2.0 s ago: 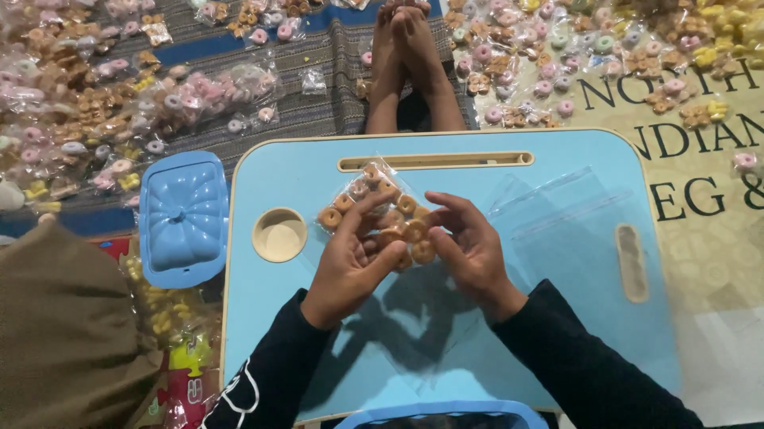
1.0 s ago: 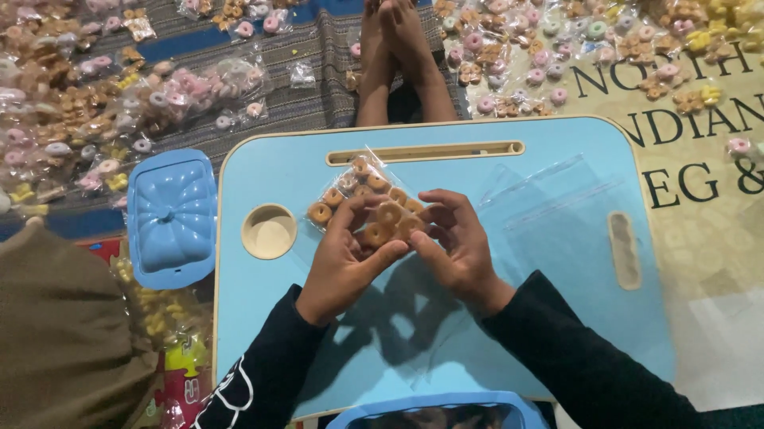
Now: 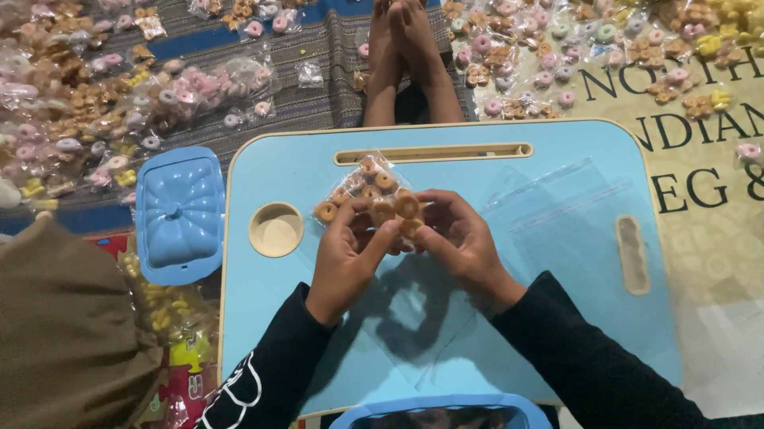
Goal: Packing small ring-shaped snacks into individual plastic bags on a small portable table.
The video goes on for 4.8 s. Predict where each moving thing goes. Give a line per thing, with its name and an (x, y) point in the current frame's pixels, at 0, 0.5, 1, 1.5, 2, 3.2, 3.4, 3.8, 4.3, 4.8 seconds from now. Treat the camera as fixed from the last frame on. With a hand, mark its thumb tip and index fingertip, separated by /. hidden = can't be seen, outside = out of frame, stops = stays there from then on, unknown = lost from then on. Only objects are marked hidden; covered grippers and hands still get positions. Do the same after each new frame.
small packet of four brown rings: (398, 217) (403, 222) (400, 214) (408, 223) (413, 211) (519, 342) (497, 324) (447, 273) (424, 239) (434, 242)
large clear bag of ring packets: (398, 272) (398, 272) (398, 272) (398, 272) (398, 272) (398, 250) (399, 250) (394, 248) (387, 244) (385, 243)
left hand: (395, 225)/(388, 204) (394, 230)/(399, 222) (398, 230)/(372, 181) (399, 238)/(403, 245) (372, 222)/(373, 189) (463, 319)/(462, 313) (476, 324)/(483, 299) (470, 327)/(493, 287) (471, 321)/(497, 288) (472, 324)/(490, 288)
right hand: (419, 229)/(418, 196) (441, 213)/(416, 201) (417, 228)/(429, 177) (433, 224)/(426, 180) (423, 228)/(436, 178) (539, 369)/(537, 346) (502, 375)/(494, 327) (477, 353)/(469, 331) (460, 315)/(450, 279) (452, 294)/(449, 247)

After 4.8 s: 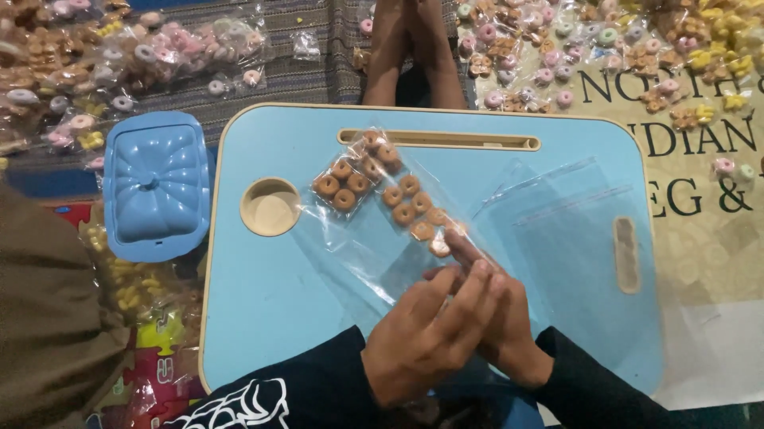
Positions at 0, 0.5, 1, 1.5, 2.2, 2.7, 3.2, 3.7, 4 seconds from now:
small packet of four brown rings: (434, 230) (425, 211) (413, 204) (413, 202) (408, 196) stops
large clear bag of ring packets: (394, 228) (395, 230) (391, 234) (402, 239) (405, 237) (407, 239) (405, 238) (407, 243) (411, 246)
left hand: (475, 315)/(500, 280) (479, 315)/(492, 291) (470, 306)/(468, 262) (376, 189)/(349, 156) (377, 192)/(351, 157) (393, 206)/(390, 178) (392, 212)/(407, 194) (390, 213)/(403, 194) (383, 223)/(406, 188)
right hand: (451, 283)/(449, 236) (434, 269)/(432, 220) (422, 264)/(419, 221) (413, 247)/(414, 235) (415, 247)/(405, 227) (417, 247)/(411, 211) (420, 247)/(413, 218) (463, 296)/(435, 258) (495, 408)/(480, 384)

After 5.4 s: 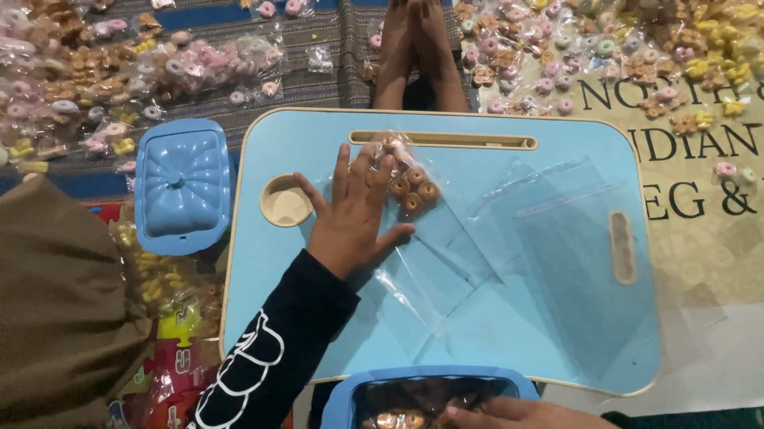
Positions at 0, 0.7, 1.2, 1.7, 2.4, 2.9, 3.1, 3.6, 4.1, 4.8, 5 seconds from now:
small packet of four brown rings: hidden (420, 202) (411, 189) (411, 188) (393, 184) (419, 204) (429, 193) (411, 190) (413, 191) (419, 213) (413, 205)
left hand: (416, 229)/(389, 157) (415, 220)/(416, 180) (403, 202)/(397, 178) (396, 202)/(396, 180) (402, 194)/(395, 179) (419, 218)/(425, 211) (396, 202)/(400, 168) (406, 206)/(398, 173) (406, 207)/(401, 173) (413, 226)/(409, 181) (408, 220)/(407, 181)
right hand: outside/(483, 407) (435, 208)/(439, 198) (423, 216)/(423, 192) (412, 324)/(450, 320) (419, 390)/(483, 391) (447, 206)/(442, 184) (444, 209)/(456, 169) (435, 213)/(443, 173) (432, 212)/(436, 175) (443, 203)/(444, 166) (431, 212)/(440, 167)

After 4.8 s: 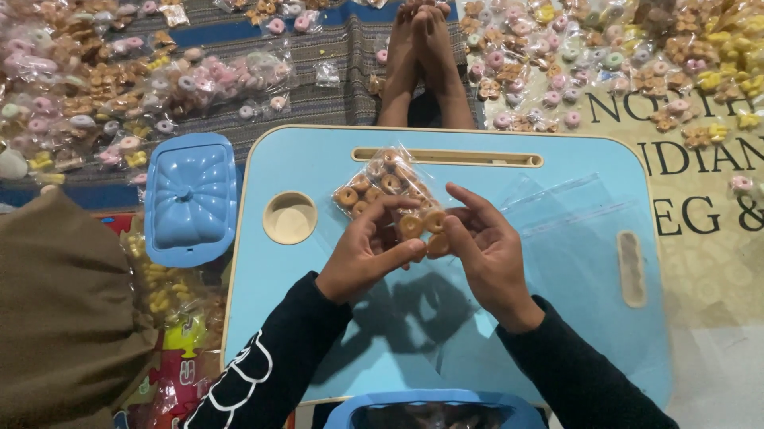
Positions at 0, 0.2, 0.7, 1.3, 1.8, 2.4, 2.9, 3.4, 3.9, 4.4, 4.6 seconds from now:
small packet of four brown rings: (424, 231) (418, 223) (414, 222) (420, 227) (422, 217) (419, 215) (423, 217) (420, 213) (420, 214) (425, 230) (422, 230)
left hand: (418, 245)/(415, 200) (413, 239)/(412, 199) (402, 223)/(405, 201) (406, 231)/(410, 227) (403, 230)/(399, 187) (398, 221)/(401, 196) (398, 222)/(406, 205) (398, 225)/(404, 205) (396, 224)/(403, 198) (422, 258)/(425, 194) (411, 235)/(414, 197)
right hand: (448, 222)/(450, 185) (436, 231)/(446, 186) (429, 238)/(436, 197) (446, 230)/(439, 205) (440, 234)/(455, 189) (446, 226)/(447, 199) (451, 227)/(448, 205) (448, 228)/(445, 209) (444, 228)/(444, 207) (452, 226)/(460, 192) (450, 226)/(454, 192)

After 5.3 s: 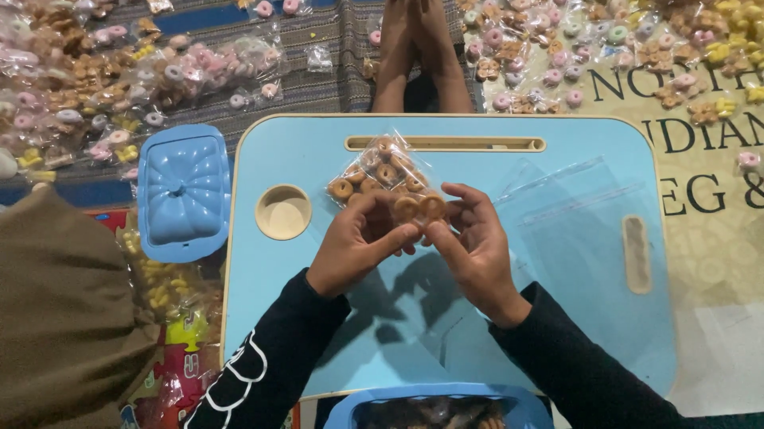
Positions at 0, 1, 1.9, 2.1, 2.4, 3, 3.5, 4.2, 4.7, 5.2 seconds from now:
small packet of four brown rings: (419, 214) (417, 221) (553, 212) (567, 260) (541, 314) (516, 279) (511, 274) (468, 269) (435, 253) (396, 245)
large clear bag of ring packets: (406, 255) (406, 255) (406, 255) (406, 255) (406, 255) (444, 230) (447, 231) (437, 232) (425, 231) (417, 230)
left hand: (411, 232)/(411, 204) (411, 227)/(410, 222) (439, 249)/(431, 224) (482, 316)/(490, 273) (490, 335)/(468, 316) (473, 310)/(472, 277) (475, 297)/(480, 277) (478, 295)/(476, 290) (482, 296)/(475, 290) (486, 298)/(472, 293)
right hand: (434, 229)/(447, 184) (446, 225)/(457, 183) (552, 234)/(573, 201) (588, 273)/(575, 256) (562, 316)/(540, 308) (522, 308)/(519, 271) (520, 307)/(519, 271) (494, 327)/(477, 290) (473, 325)/(455, 298) (429, 310)/(424, 272)

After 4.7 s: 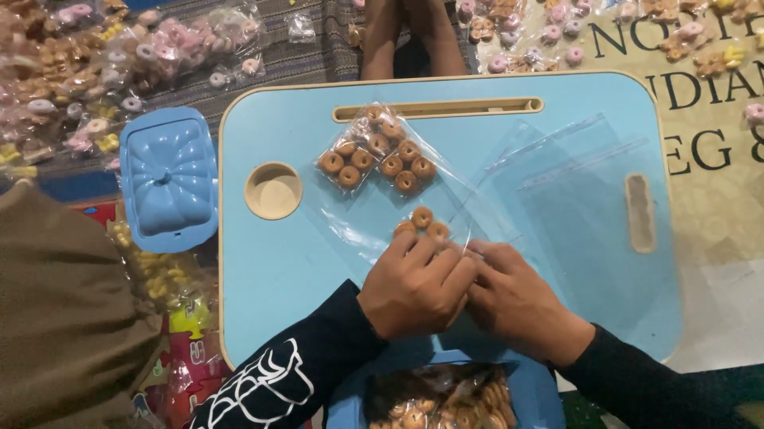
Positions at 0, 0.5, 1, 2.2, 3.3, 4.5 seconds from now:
small packet of four brown rings: (421, 229) (380, 222) (377, 200) (368, 197) (368, 197) hidden
left hand: (471, 271)/(463, 266) (475, 273)/(461, 268) (482, 275)/(460, 277) (463, 269)/(460, 269) (454, 277)/(470, 261) (398, 198)/(380, 161)
right hand: (464, 299)/(445, 273) (419, 287)/(412, 248) (405, 273)/(382, 228) (431, 415)/(422, 401) (446, 427)/(444, 424) (417, 194)/(427, 131)

